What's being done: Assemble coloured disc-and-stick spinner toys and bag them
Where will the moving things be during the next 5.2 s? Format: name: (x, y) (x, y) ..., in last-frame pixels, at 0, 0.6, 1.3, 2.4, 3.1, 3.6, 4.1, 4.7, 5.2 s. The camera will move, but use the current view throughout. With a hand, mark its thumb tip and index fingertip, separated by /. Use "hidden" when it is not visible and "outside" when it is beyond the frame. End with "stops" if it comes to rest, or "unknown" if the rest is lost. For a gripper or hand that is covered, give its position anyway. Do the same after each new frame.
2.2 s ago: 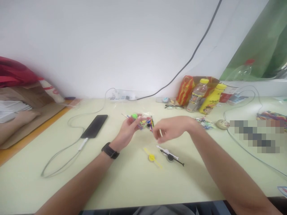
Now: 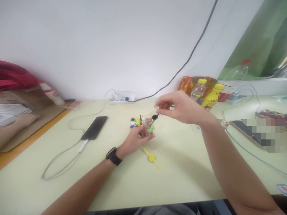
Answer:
black spinner toy: (155, 117) (151, 108) (155, 109) (155, 133) (155, 128) hidden hidden (151, 132) (152, 132)
white spinner toy: (157, 110) (157, 102) (160, 101) (158, 107) hidden hidden hidden hidden hidden
yellow spinner toy: (151, 159) (151, 159) (151, 159) (151, 159) (151, 159) (152, 158) (134, 129) (152, 109) (147, 111)
left hand: (154, 136)/(152, 135) (154, 136)/(152, 134) (154, 137)/(152, 134) (155, 137)/(153, 134) (153, 132)/(151, 130) (150, 130)/(149, 123) (151, 132)/(150, 127) (152, 134)/(150, 125) (153, 135)/(151, 126)
right hand: (158, 112)/(157, 112) (157, 106)/(160, 103) (161, 105)/(163, 103) (161, 105)/(162, 108) (159, 106)/(161, 109) (153, 157)/(150, 156) (146, 128)/(141, 131) (156, 107)/(153, 110) (154, 110)/(150, 116)

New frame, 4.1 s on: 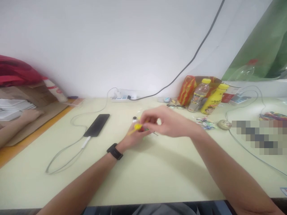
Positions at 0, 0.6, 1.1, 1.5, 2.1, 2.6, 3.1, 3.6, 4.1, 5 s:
clear plastic bag of spinners: (146, 127) (148, 125) (149, 124) (150, 124) (150, 126) (152, 136) (155, 137) (156, 146) (157, 143) (154, 144)
black spinner toy: hidden (153, 131) (154, 131) (154, 131) (154, 132) (156, 139) (159, 143) (162, 151) (161, 148) (159, 150)
yellow spinner toy: (138, 127) (155, 107) (151, 109) (157, 119) (156, 126) (159, 136) (163, 139) (164, 147) (164, 144) (162, 146)
left hand: (153, 130)/(152, 126) (154, 132)/(153, 124) (156, 133)/(154, 124) (155, 134)/(154, 125) (157, 135)/(155, 123) (158, 132)/(160, 127) (151, 124)/(152, 122) (152, 128)/(153, 125) (151, 130)/(152, 125) (150, 128)/(150, 124)
right hand: (150, 126)/(145, 129) (160, 106)/(157, 109) (158, 108)/(153, 114) (166, 116)/(165, 121) (163, 103)/(154, 108) (162, 125)/(162, 127) (164, 124)/(165, 126) (163, 127)/(163, 127) stops

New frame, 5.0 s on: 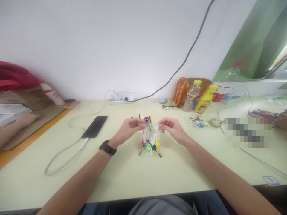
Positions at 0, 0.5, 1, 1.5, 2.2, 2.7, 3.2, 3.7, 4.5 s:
clear plastic bag of spinners: (150, 143) (151, 141) (150, 140) (150, 140) (150, 138) (150, 136) (150, 137) (151, 135) (153, 146)
black spinner toy: (154, 148) (154, 146) (154, 144) (154, 144) (154, 142) (154, 139) (154, 140) (154, 137) (159, 149)
yellow spinner toy: (157, 144) (158, 142) (157, 140) (157, 140) (157, 138) (156, 135) (156, 136) (156, 133) (161, 144)
left hand: (146, 127)/(146, 124) (142, 122)/(146, 124) (146, 126)/(145, 123) (144, 125)/(145, 124) (144, 125)/(143, 126) (143, 125)/(145, 123) (144, 124)/(142, 126) (144, 125)/(145, 123) (152, 132)/(151, 134)
right hand: (159, 126)/(159, 126) (162, 122)/(158, 125) (158, 126)/(158, 124) (159, 126)/(157, 124) (159, 124)/(158, 124) (160, 123)/(160, 124) (158, 124)/(159, 126) (160, 123)/(157, 124) (152, 133)/(154, 137)

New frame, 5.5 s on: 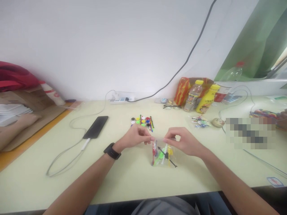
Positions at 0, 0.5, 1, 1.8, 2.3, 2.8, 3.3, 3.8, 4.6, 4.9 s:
clear plastic bag of spinners: (162, 153) (203, 142) (207, 132) stops
pile of coloured discs and sticks: (136, 121) (136, 121) (136, 121) (138, 121) (136, 120) (138, 121) (141, 120) (157, 119) (154, 119) (154, 119)
bunch of coloured discs: (145, 121) (145, 121) (145, 121) (144, 124) (143, 125) (146, 126) (152, 142) (149, 144) stops
bunch of coloured sticks: (152, 123) (152, 123) (152, 123) hidden hidden hidden hidden hidden (162, 145) (165, 145)
black stick: (152, 121) (152, 121) (152, 121) hidden hidden hidden hidden hidden (160, 137) (163, 137)
red disc: (148, 119) (148, 119) (148, 119) hidden hidden hidden hidden hidden (152, 138) (143, 131)
left hand: (155, 139)/(150, 142) (150, 128)/(148, 132) (137, 119)/(137, 118) (140, 125)/(142, 119) (141, 126)/(143, 120) (142, 126)/(143, 121) (144, 127)/(146, 121) (159, 124)/(161, 117) (152, 145)/(158, 138) (155, 150)/(158, 136)
right hand: (164, 140)/(168, 144) (204, 150)/(200, 154) (196, 145)/(197, 137) (144, 128)/(141, 121) (145, 126)/(141, 125) (146, 128)/(143, 127) (155, 147)/(151, 146) (152, 151)/(148, 149) (161, 141)/(157, 141) (165, 138)/(162, 139)

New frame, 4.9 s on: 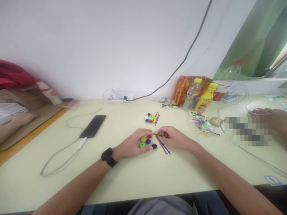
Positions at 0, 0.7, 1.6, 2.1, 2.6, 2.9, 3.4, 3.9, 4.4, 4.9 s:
bunch of coloured discs: (145, 142) (143, 141) (138, 131) stops
bunch of coloured sticks: (162, 145) (163, 145) (176, 140) (183, 137) stops
black disc: (154, 146) (154, 146) (153, 145) (152, 138) (151, 137) (151, 137) (152, 135) (151, 133) (151, 134) (151, 136)
black stick: (161, 136) (159, 132) (164, 127) (158, 137) (156, 137) (156, 137) (154, 137) (153, 134) (156, 132) (153, 139)
left hand: (152, 149)/(155, 135) (150, 147)/(152, 142) (157, 150)/(155, 146) (158, 145)/(157, 138) (153, 140)/(155, 137) (153, 140)/(155, 138) (153, 138)/(152, 135) (151, 135)/(151, 132) (149, 133)/(152, 130) (149, 137)/(152, 132)
right hand: (163, 138)/(160, 138) (157, 141)/(159, 135) (165, 128)/(165, 131) (157, 137)/(156, 138) (158, 139)/(158, 140) (158, 139)/(159, 141) (160, 132)/(157, 126) (160, 134)/(172, 146) (162, 127)/(166, 132) (163, 125)/(166, 131)

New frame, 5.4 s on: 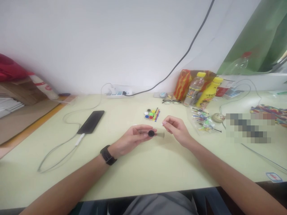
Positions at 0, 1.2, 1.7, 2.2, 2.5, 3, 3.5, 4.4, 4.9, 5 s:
black disc: (151, 133) (153, 133) (154, 135) (180, 115) (181, 109) (178, 120) stops
black stick: (152, 133) (153, 134) (156, 137) (181, 114) (182, 108) (179, 118) stops
red disc: (139, 127) (139, 127) (139, 127) (139, 127) (139, 127) (139, 127) (140, 127) (155, 143) (153, 142) (152, 141)
red stick: hidden hidden hidden (176, 131) (176, 131) (176, 131) (176, 132) (177, 134) (167, 135) (163, 137)
left hand: (149, 134)/(153, 129) (150, 135)/(152, 132) (152, 137)/(153, 134) (148, 130)/(146, 132) (149, 131)/(147, 133) (139, 123)/(140, 124) (143, 131)/(143, 129) (158, 148)/(160, 144) (157, 148)/(156, 143) (157, 147)/(156, 142)
right hand: (163, 122)/(165, 127) (161, 124)/(165, 129) (154, 137)/(157, 140) (182, 115)/(185, 118) (182, 112)/(183, 113) (179, 121)/(182, 122) (173, 131)/(178, 132) (178, 135)/(178, 136) (167, 136)/(170, 136) (163, 140)/(166, 138)

